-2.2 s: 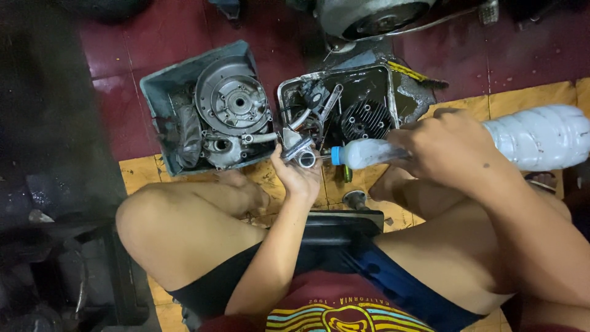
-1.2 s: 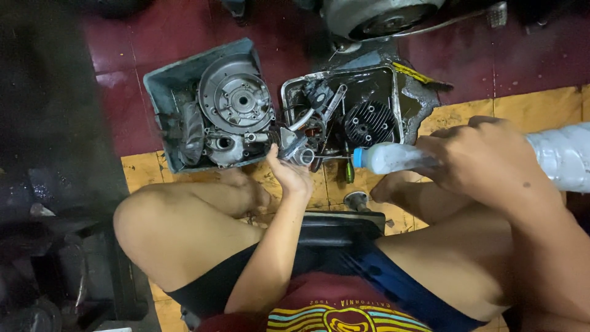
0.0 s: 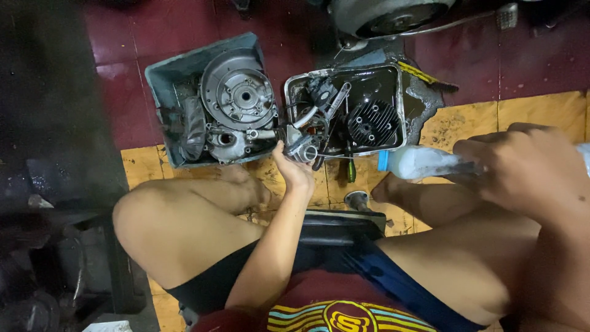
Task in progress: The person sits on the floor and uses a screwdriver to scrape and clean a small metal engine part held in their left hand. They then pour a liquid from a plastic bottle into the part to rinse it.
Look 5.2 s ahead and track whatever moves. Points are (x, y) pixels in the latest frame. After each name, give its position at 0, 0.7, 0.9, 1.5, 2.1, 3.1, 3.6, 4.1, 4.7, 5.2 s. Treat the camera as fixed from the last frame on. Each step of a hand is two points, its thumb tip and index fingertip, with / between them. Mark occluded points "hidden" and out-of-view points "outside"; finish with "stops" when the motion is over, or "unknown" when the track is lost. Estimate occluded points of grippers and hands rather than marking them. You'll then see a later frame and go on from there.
clear plastic bottle with blue cap: (525, 166) (537, 168) (539, 166) (538, 164) (536, 159) (515, 157) (511, 157) stops
left hand: (279, 143)/(291, 137) (281, 143)/(297, 138) (283, 140)/(299, 136) (286, 139)/(300, 138) (287, 137)/(300, 135) (290, 137)/(308, 135) stops
right hand: (485, 176)/(473, 165) (452, 173)/(459, 160) (467, 171)/(455, 157) (451, 168)/(465, 160) (445, 166)/(466, 161) (425, 166)/(437, 155) (426, 159)/(441, 157) (417, 160)/(437, 153) (425, 158)/(441, 152) (425, 156)/(444, 154)

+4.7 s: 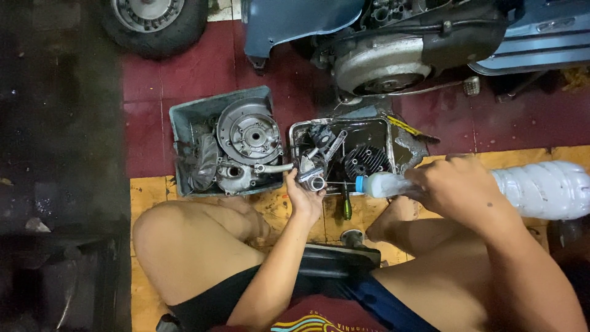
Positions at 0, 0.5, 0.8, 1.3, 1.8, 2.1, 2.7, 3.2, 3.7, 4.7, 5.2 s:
clear plastic bottle with blue cap: (481, 188) (481, 189) (481, 186) (480, 187) (479, 188) (479, 189) (475, 194) (452, 188) (456, 187) (464, 189) (463, 190)
small silver metal engine part: (311, 174) (311, 174) (312, 175) (309, 176) (309, 176) (309, 176) (310, 176) (323, 179) stops
left hand: (296, 170)/(310, 169) (295, 170)/(308, 168) (296, 170)/(310, 169) (293, 170)/(313, 168) (294, 170)/(314, 169) (294, 169)/(314, 169) (295, 171)/(313, 169) (307, 171)/(319, 171) stops
right hand: (412, 190)/(426, 186) (412, 189)/(428, 187) (408, 192)/(426, 184) (410, 192)/(425, 187) (407, 192)/(427, 186) (410, 193)/(427, 189) (422, 196)/(418, 189) (393, 198)/(400, 188) (393, 194)/(403, 190) (402, 198)/(413, 190) (404, 196)/(411, 187)

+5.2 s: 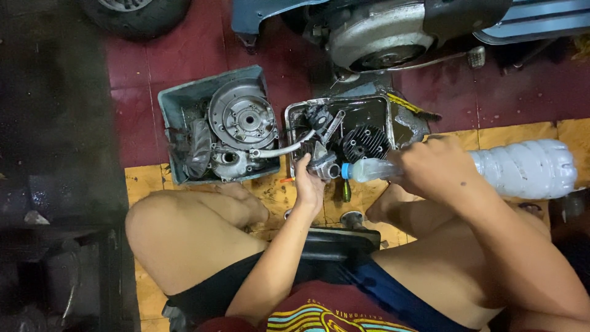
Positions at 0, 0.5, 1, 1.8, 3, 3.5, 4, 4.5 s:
clear plastic bottle with blue cap: (466, 170) (468, 169) (470, 169) (471, 169) (443, 130) (474, 131) (472, 146) (462, 140)
left hand: (308, 153)/(309, 156) (309, 154)/(309, 158) (309, 154)/(309, 159) (310, 153)/(309, 160) (309, 154)/(320, 154) (312, 153)/(325, 153) (316, 155)/(331, 152) (311, 154)/(341, 159)
right hand: (405, 177)/(412, 168) (404, 178)/(406, 169) (402, 178)/(414, 173) (401, 179)/(413, 171) (447, 131)/(450, 126) (480, 136)/(489, 134) (478, 146)/(515, 146) (349, 194)/(347, 146)

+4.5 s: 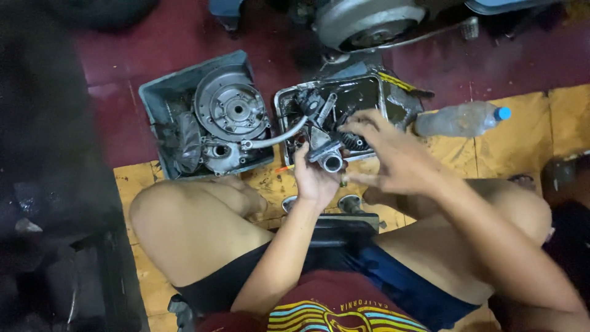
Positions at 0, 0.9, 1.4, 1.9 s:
small silver metal engine part: (325, 151) (338, 119) (356, 134) (358, 143)
left hand: (305, 142)/(336, 144) (286, 140)/(314, 125) (297, 139)/(326, 131) (317, 138)/(342, 138)
right hand: (346, 181)/(341, 131) (354, 119)/(364, 128) (366, 113)/(371, 121) (361, 119)/(386, 124)

